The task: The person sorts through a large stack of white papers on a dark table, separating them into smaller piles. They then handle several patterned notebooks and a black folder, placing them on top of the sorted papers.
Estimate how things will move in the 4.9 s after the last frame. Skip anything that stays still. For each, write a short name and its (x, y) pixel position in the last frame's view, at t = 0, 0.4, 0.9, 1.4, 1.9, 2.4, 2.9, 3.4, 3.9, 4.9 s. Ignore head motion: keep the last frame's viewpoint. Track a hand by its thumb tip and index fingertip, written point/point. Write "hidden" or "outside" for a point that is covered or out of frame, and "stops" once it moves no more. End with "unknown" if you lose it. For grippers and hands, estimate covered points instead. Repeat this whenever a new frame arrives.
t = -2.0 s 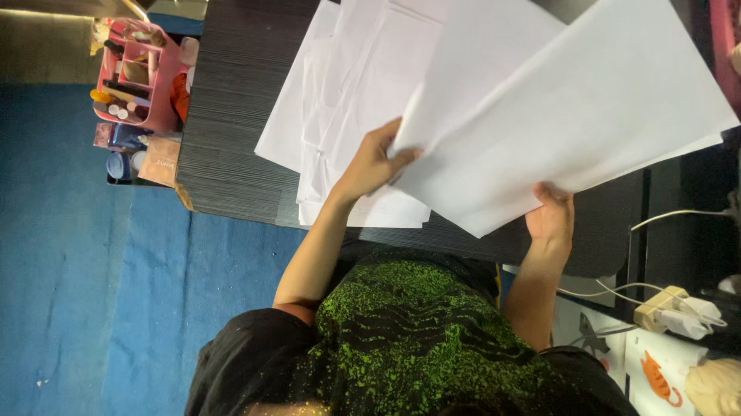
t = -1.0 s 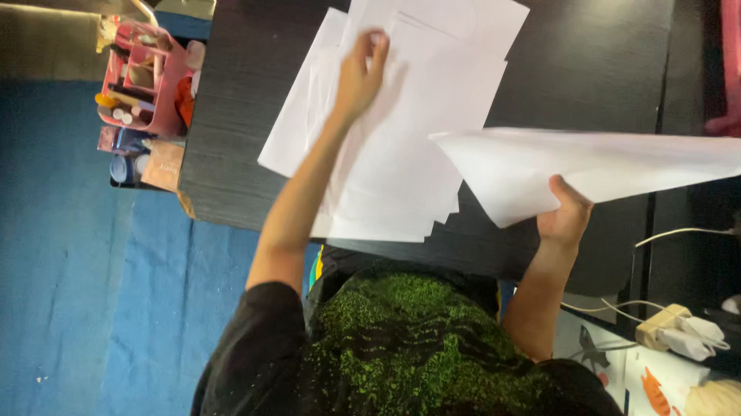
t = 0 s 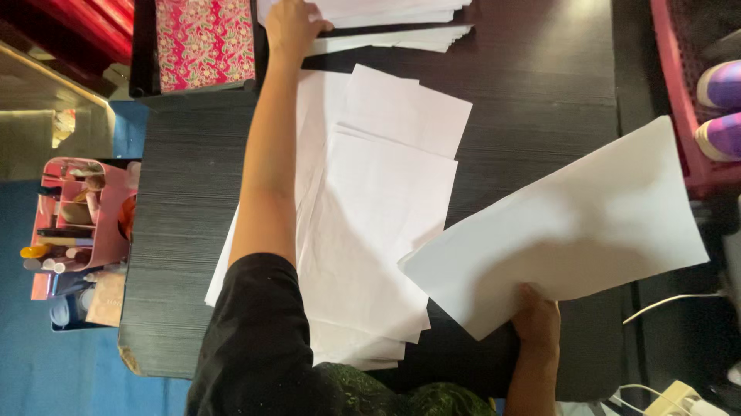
thick sheaf of white papers: (562, 229) (557, 231) (498, 231) (508, 258) (498, 226) (541, 262) (509, 311) (483, 289) (538, 301) (483, 258)
loose white paper sheets: (376, 220) (376, 220) (376, 220) (376, 220) (376, 220) (342, 258) outside stops
left hand: (329, 25)/(312, 16) (347, 145)/(334, 129) (320, 246)/(297, 219) (349, 317)/(359, 308) (307, 281)/(316, 241) (300, 234)/(275, 220) (352, 343)/(340, 309) (382, 350)/(353, 309) (324, 272)/(359, 255) (354, 332)/(366, 312)
right hand: (520, 285)/(517, 285) (508, 283)/(508, 273) (493, 289)/(501, 262) (490, 302)/(490, 259) (482, 274)/(500, 257) (540, 308)/(548, 281) (505, 321)/(501, 279) (482, 326)/(532, 287) (502, 298)/(517, 282) (489, 312)/(493, 289)

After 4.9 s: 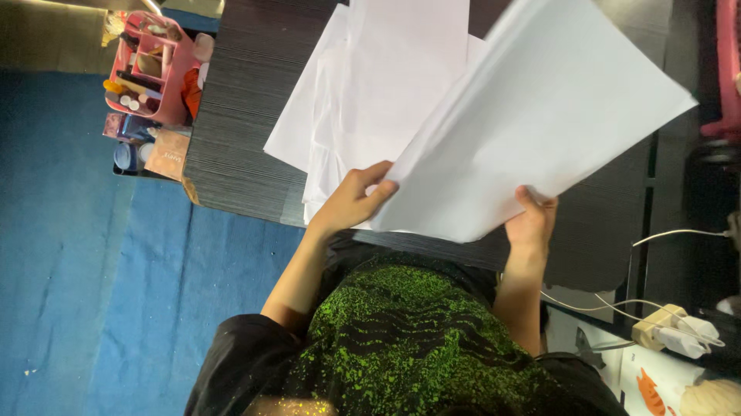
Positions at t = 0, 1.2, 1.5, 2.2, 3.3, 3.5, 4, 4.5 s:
thick sheaf of white papers: (527, 127) (579, 125) (544, 174) (541, 129) (580, 191) (577, 225) (540, 201) (533, 125)
loose white paper sheets: (382, 104) (394, 104) (345, 100) (345, 100) (389, 126) (395, 122) (346, 109) (346, 109)
left hand: (397, 182)/(408, 170) (358, 89)/(351, 74) (381, 142)/(381, 134) (426, 192)/(397, 149) (351, 137)/(338, 122) (355, 129)/(348, 121) (403, 179)/(396, 167) (377, 155)/(386, 168)
right hand: (519, 191)/(525, 175) (536, 187)/(548, 163) (530, 189)/(529, 162) (530, 185)/(577, 159) (592, 202)/(582, 181) (594, 216)/(584, 205) (554, 179)/(543, 164) (536, 182)/(551, 162)

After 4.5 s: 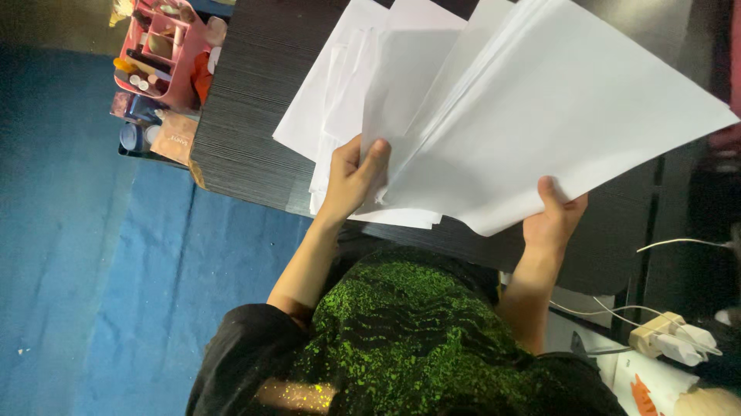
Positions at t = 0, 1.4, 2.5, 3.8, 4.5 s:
thick sheaf of white papers: (544, 121) (564, 141) (546, 99) (547, 128) (591, 181)
loose white paper sheets: (353, 98) (353, 98) (388, 103) (368, 124) (407, 128)
left hand: (387, 147)/(394, 160) (405, 140)/(416, 116) (334, 97)/(337, 91) (428, 173)/(410, 146) (373, 126)/(365, 113)
right hand: (544, 180)/(559, 160) (527, 176)/(549, 161) (530, 177)/(525, 170) (531, 183)/(548, 171) (599, 200)/(588, 183)

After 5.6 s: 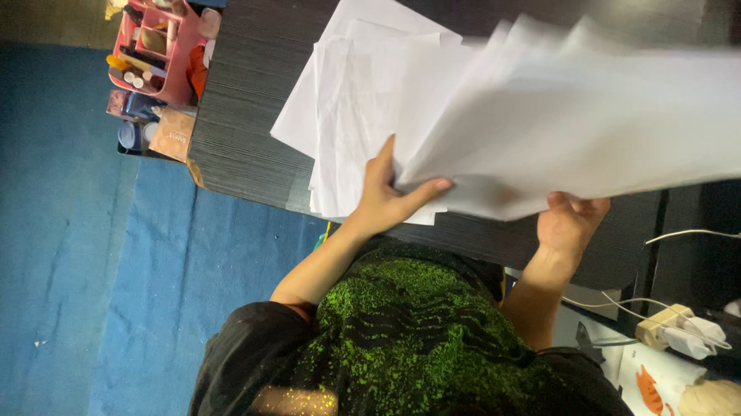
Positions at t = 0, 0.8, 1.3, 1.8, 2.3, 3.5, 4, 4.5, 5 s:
thick sheaf of white papers: (562, 127) (552, 138) (579, 159) (540, 122) (525, 137) (566, 171) (566, 126) (607, 144) (559, 140)
loose white paper sheets: (365, 110) (365, 110) (387, 132) (349, 108) (349, 108) (349, 108) (349, 108) (397, 127) (375, 112)
left hand: (445, 187)/(435, 148) (427, 182)/(421, 165) (353, 134)/(325, 111) (407, 154)/(397, 129) (401, 150)/(401, 155) (455, 187)/(446, 148) (406, 135)/(416, 122) (356, 133)/(327, 99) (426, 176)/(406, 178)
right hand: (552, 194)/(578, 166) (526, 190)/(534, 203) (583, 196)/(600, 178) (536, 192)/(533, 174) (519, 185)/(529, 167) (557, 186)/(578, 159) (520, 185)/(541, 166) (554, 207)/(564, 181) (542, 201)/(532, 170)

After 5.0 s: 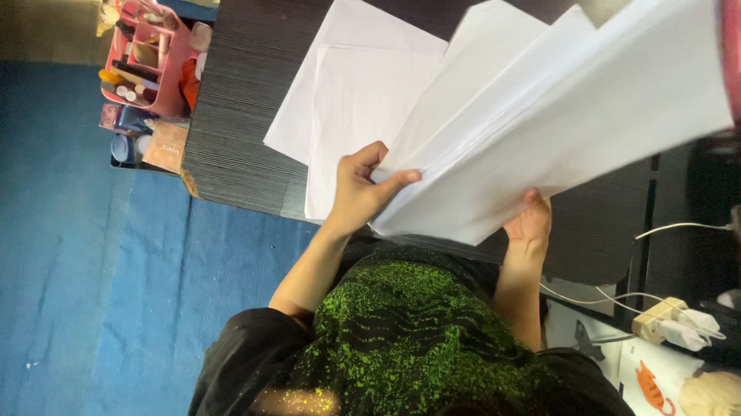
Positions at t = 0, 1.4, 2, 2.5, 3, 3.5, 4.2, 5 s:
thick sheaf of white papers: (550, 133) (559, 133) (490, 156) (577, 142) (542, 133) (546, 124) (559, 174) outside
loose white paper sheets: (365, 110) (384, 118) (375, 127) (409, 137) (384, 117) hidden hidden hidden
left hand: (418, 173)/(398, 176) (363, 122)/(350, 133) (348, 129)/(322, 118) (364, 122)/(358, 121) (384, 141)/(383, 123) (427, 170)/(421, 149) (436, 188)/(446, 167) outside
right hand: (536, 194)/(525, 164) (545, 203)/(567, 179) (501, 194)/(508, 184) (556, 203)/(565, 178) (539, 201)/(542, 175) (541, 191)/(564, 153) (510, 174)/(520, 152) (544, 176)/(529, 170)

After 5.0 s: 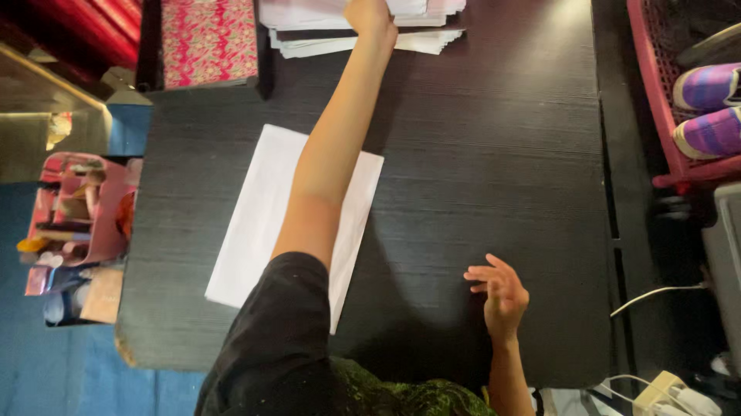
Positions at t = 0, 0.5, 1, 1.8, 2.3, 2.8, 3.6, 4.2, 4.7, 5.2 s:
thin stack of white papers: (284, 225) (284, 225) (349, 239) (360, 254) (363, 266) (356, 153) (346, 1) (366, 33) (413, 283) (393, 275)
large pile of white papers: (365, 40) (365, 40) (365, 40) (365, 40) (365, 40) (365, 40) (365, 40) (371, 28) (438, 265) (431, 294)
black folder: hidden hidden hidden hidden hidden hidden hidden (499, 75) (543, 212) (521, 192)
left hand: outside (349, 110)/(335, 90) (298, 213)/(287, 204) (347, 218)/(305, 204) (330, 219)/(332, 203) unknown
right hand: (494, 277)/(482, 264) (489, 260)/(483, 247) (457, 254)/(457, 243) (412, 257)/(422, 239) (434, 241)/(436, 229) (460, 249)/(452, 241) (473, 74)/(482, 62) (500, 72)/(503, 60) (519, 225)/(544, 211) (486, 293)/(503, 287)

